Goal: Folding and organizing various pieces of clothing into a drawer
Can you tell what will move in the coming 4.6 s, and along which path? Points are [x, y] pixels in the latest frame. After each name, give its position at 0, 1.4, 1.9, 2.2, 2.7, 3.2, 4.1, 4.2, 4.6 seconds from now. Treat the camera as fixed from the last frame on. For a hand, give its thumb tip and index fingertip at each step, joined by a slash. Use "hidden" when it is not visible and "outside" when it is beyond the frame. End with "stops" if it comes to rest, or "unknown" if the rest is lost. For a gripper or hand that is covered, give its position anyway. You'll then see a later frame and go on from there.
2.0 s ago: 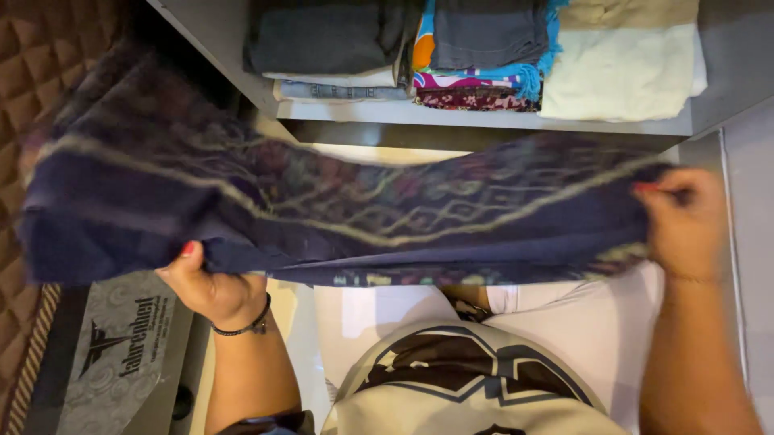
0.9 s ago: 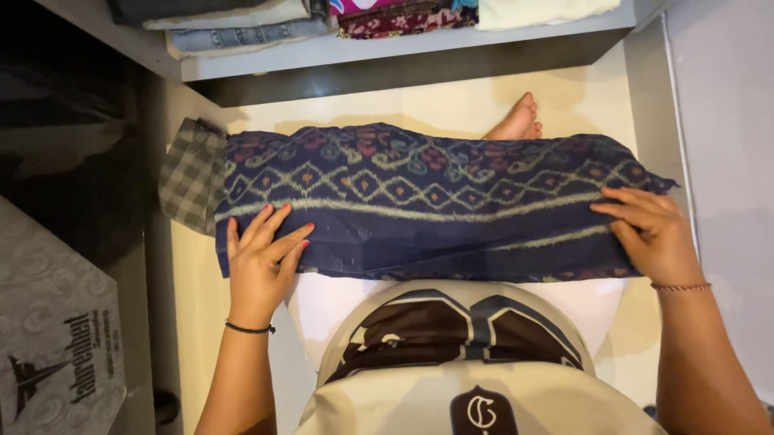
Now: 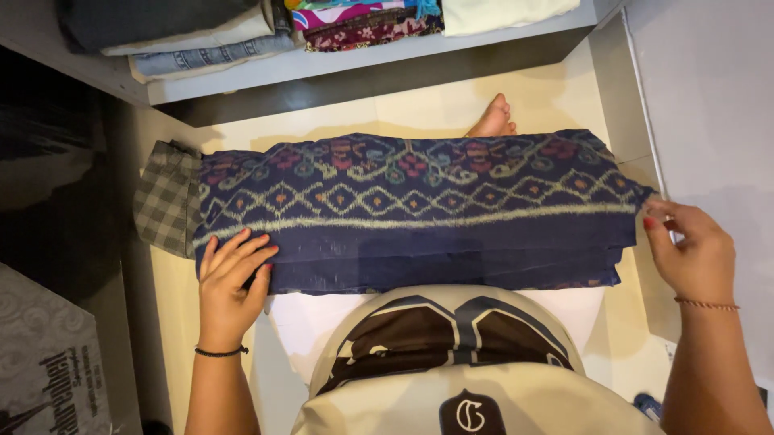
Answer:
navy patterned cloth: [417, 211] [429, 207] [421, 204] [393, 178] [274, 249] [378, 132] [350, 165] [348, 139] [277, 91]
left hand: [268, 264]/[273, 250] [218, 210]/[208, 198] [207, 215]/[215, 197] [132, 237]/[142, 211] [64, 350]/[69, 305] [265, 113]/outside [230, 156]/[232, 117] [217, 119]/[211, 85] [27, 123]/outside
right hand: [651, 220]/[653, 212] [595, 182]/[603, 159] [598, 190]/[599, 170] unknown

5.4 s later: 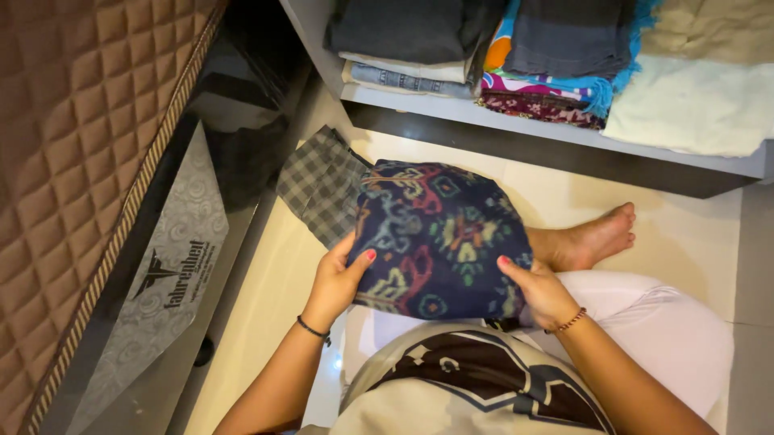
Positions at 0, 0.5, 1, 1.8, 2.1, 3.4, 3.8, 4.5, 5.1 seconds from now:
navy patterned cloth: [438, 242] [433, 243] [440, 261] [445, 234] [504, 119] [451, 266] [445, 265] [434, 273] [435, 270]
left hand: [375, 253]/[374, 228] [375, 268]/[350, 222] [430, 225]/[425, 188] [396, 182]/[404, 175] [387, 176]/[393, 134] [377, 257]/[382, 245] [371, 253]/[366, 228] [365, 254]/[360, 234] [384, 264]/[375, 233]
right hand: [503, 262]/[491, 256] [501, 278]/[498, 255] [428, 251]/[429, 200] [527, 195]/[503, 196] [604, 208]/[601, 191] [508, 307]/[497, 309] [504, 272]/[530, 206] [466, 257]/[478, 212] [491, 258]/[493, 232]

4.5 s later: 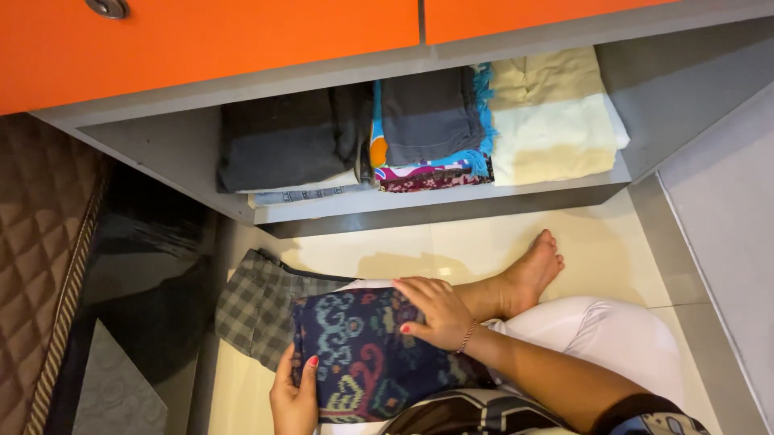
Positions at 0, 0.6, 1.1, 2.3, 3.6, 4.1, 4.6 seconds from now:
navy patterned cloth: [381, 353] [382, 349] [439, 309] [505, 269] [505, 222] stops
gray garment: [429, 117] [429, 117] [429, 117] [429, 117] [507, 279] [500, 270] [466, 277]
turquoise fringed colorful cloth: [433, 167] [433, 167] [433, 167] [433, 167] [460, 293] [454, 296] [457, 239]
left hand: [314, 359]/[302, 341] [333, 364]/[315, 335] [386, 305]/[370, 256] [452, 268]/[421, 227] [398, 236]/[415, 235] [423, 250]/[383, 224] [406, 251]/[407, 258]
right hand: [401, 328]/[396, 280] [427, 314]/[421, 288] [498, 317]/[477, 291] [502, 228]/[505, 206] [556, 328]/[518, 306] [482, 314]/[483, 283] [487, 321]/[481, 319]

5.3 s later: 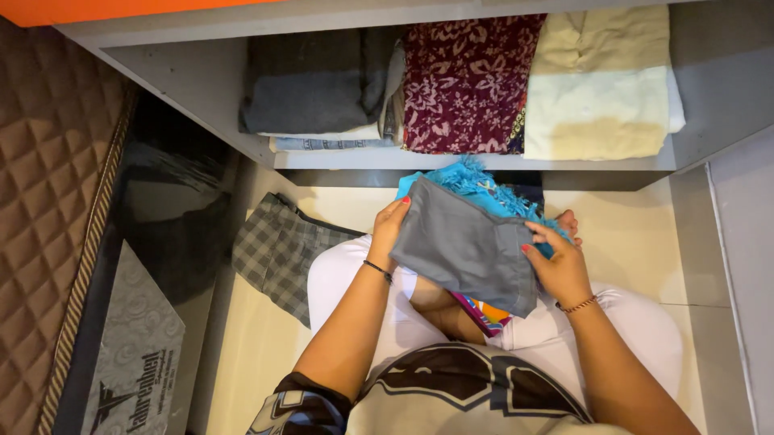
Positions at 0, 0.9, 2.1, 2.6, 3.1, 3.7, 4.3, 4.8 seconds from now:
gray garment: [466, 245] [492, 242] [504, 220] [474, 240] [467, 243] [470, 239] [483, 244] [487, 254]
left hand: [407, 201]/[418, 202] [423, 205]/[430, 198] [400, 197]/[408, 198] [362, 256]/[365, 241] [389, 228]/[377, 204] [390, 230]/[391, 212] [411, 251]/[422, 244] [421, 260]/[430, 255]
right hand: [524, 251]/[530, 225] [560, 240]/[568, 215] [608, 227]/[607, 215] [620, 221]/[618, 202] [530, 241]/[532, 221] [528, 246]/[535, 213] [520, 240]/[524, 225] [472, 196]/[470, 169]

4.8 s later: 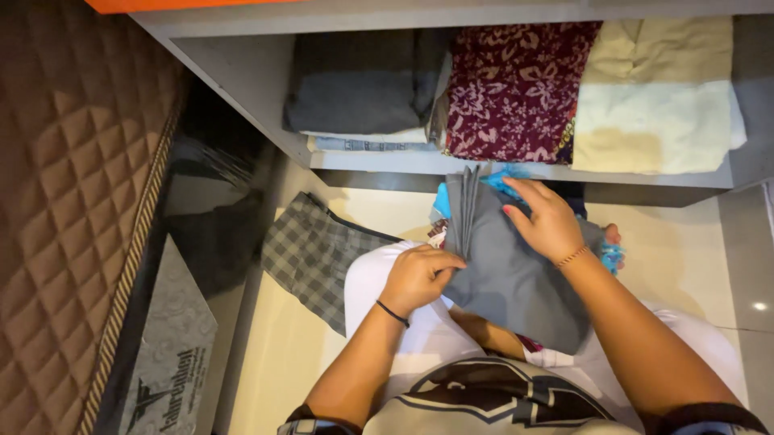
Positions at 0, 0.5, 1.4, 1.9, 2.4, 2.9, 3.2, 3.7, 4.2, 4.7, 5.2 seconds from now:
gray garment: [518, 268] [521, 265] [508, 253] [556, 231] [547, 219] [512, 238] [562, 185] [491, 279] [498, 252] [518, 241] [523, 239]
left hand: [451, 271]/[461, 266] [448, 266]/[455, 257] [431, 202]/[434, 199] [369, 169]/[362, 172] [300, 245]/[294, 226] [363, 283]/[370, 254] [320, 157]/[320, 150] [323, 283]/[314, 280] [410, 221]/[406, 205] [497, 264]/[496, 253] [490, 271]/[496, 261]
right hand: [506, 209]/[506, 182] [479, 199]/[478, 189] [499, 250]/[494, 244] outside/[767, 215] outside/[763, 300] [685, 296]/[682, 288] unknown

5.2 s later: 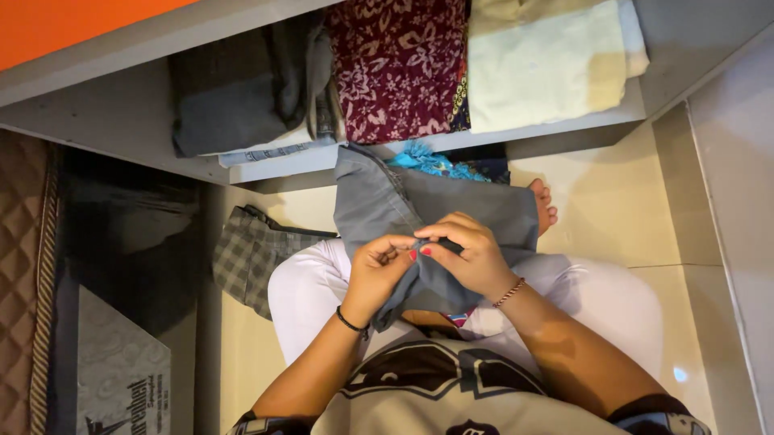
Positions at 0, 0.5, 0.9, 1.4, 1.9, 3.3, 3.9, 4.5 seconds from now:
gray garment: [429, 220] [427, 220] [427, 222] [429, 234] [415, 236] [384, 255] [386, 253] [393, 253]
left hand: [412, 257]/[416, 246] [417, 260]/[412, 243] [404, 272]/[405, 259] [377, 286]/[380, 274] [348, 290]/[355, 275] [359, 344]/[353, 316] [337, 330]/[342, 317] [354, 352]/[355, 338]
right hand: [427, 249]/[422, 232] [425, 249]/[428, 240] [426, 251]/[430, 241] [453, 249]/[460, 243] [495, 244]/[502, 238] [459, 258]/[441, 244] [488, 220]/[467, 214] [506, 251]/[488, 238]

